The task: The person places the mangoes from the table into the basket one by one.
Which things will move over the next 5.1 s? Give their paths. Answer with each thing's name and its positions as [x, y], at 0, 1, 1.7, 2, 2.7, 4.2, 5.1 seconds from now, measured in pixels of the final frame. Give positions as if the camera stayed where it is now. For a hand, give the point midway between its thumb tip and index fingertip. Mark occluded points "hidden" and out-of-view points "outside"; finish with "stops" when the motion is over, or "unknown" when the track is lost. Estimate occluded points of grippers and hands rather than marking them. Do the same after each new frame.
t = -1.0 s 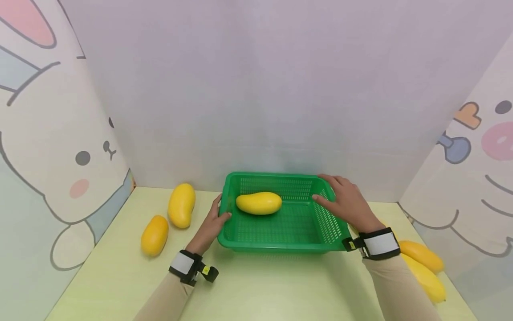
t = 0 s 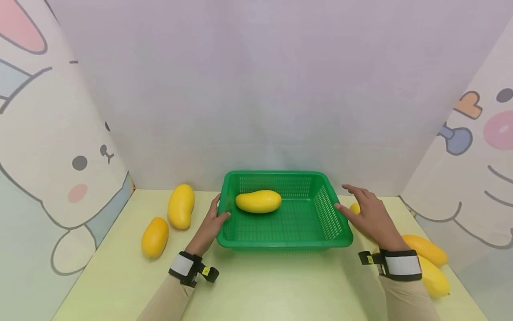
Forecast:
large yellow mango: [424, 273] [424, 273] [424, 273] [424, 273] [424, 273] [424, 273] [413, 272]
right hand: [342, 196] [356, 206] [391, 212] [397, 219] [388, 232] [385, 243] [384, 248]

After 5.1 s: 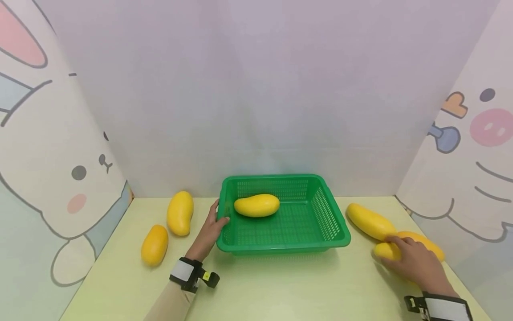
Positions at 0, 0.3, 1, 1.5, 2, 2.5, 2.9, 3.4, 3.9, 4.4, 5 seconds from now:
large yellow mango: [407, 264] [407, 264] [405, 268] [404, 267] [401, 261] [393, 253] [386, 244] [382, 235] [376, 229] [374, 224] [365, 216]
right hand: [382, 246] [387, 248] [386, 250] [386, 251] [384, 244] [374, 236] [368, 228] [366, 219] [362, 213] [358, 209] [350, 201]

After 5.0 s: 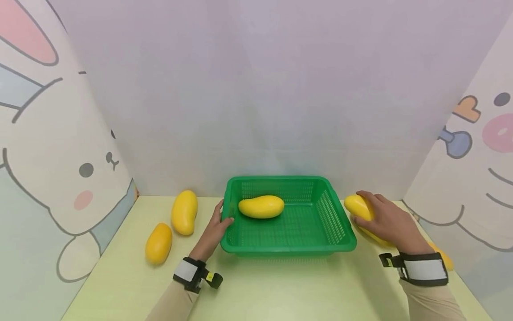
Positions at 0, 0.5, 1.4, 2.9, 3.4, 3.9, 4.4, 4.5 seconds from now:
large yellow mango: [372, 220] [361, 215] [336, 206] [320, 203] [315, 201] [312, 201] stops
right hand: [357, 205] [346, 202] [322, 194] [306, 195] [302, 194] [300, 194] stops

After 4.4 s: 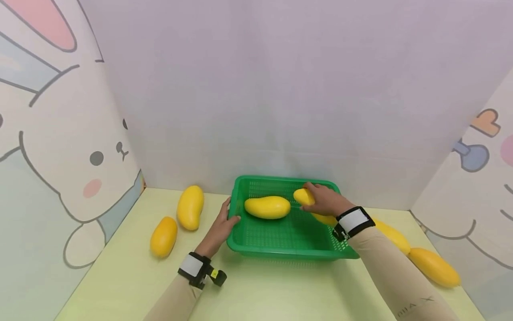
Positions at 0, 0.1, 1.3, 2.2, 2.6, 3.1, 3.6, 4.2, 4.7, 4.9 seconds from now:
large yellow mango: [316, 207] [315, 207] [310, 214] [308, 216] [309, 217] stops
right hand: [304, 198] [303, 199] [300, 204] [297, 207] [297, 209] [297, 209] [295, 210] [297, 207] [304, 201] [305, 199]

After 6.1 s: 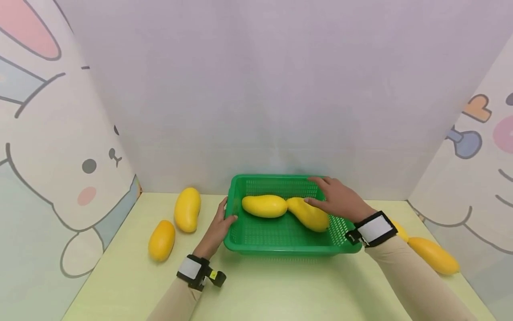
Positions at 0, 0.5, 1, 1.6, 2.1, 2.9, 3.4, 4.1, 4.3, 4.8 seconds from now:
right hand: [310, 189] [322, 187] [329, 190] [336, 195] [341, 199] [351, 204] [359, 205] [363, 203] [364, 203] [368, 203]

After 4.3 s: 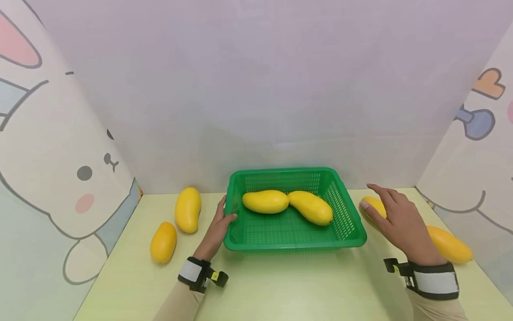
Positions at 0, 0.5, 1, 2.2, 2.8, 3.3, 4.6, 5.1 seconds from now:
right hand: [368, 195] [372, 194] [374, 197] [373, 201] [370, 203] [369, 204] [375, 208] [376, 207]

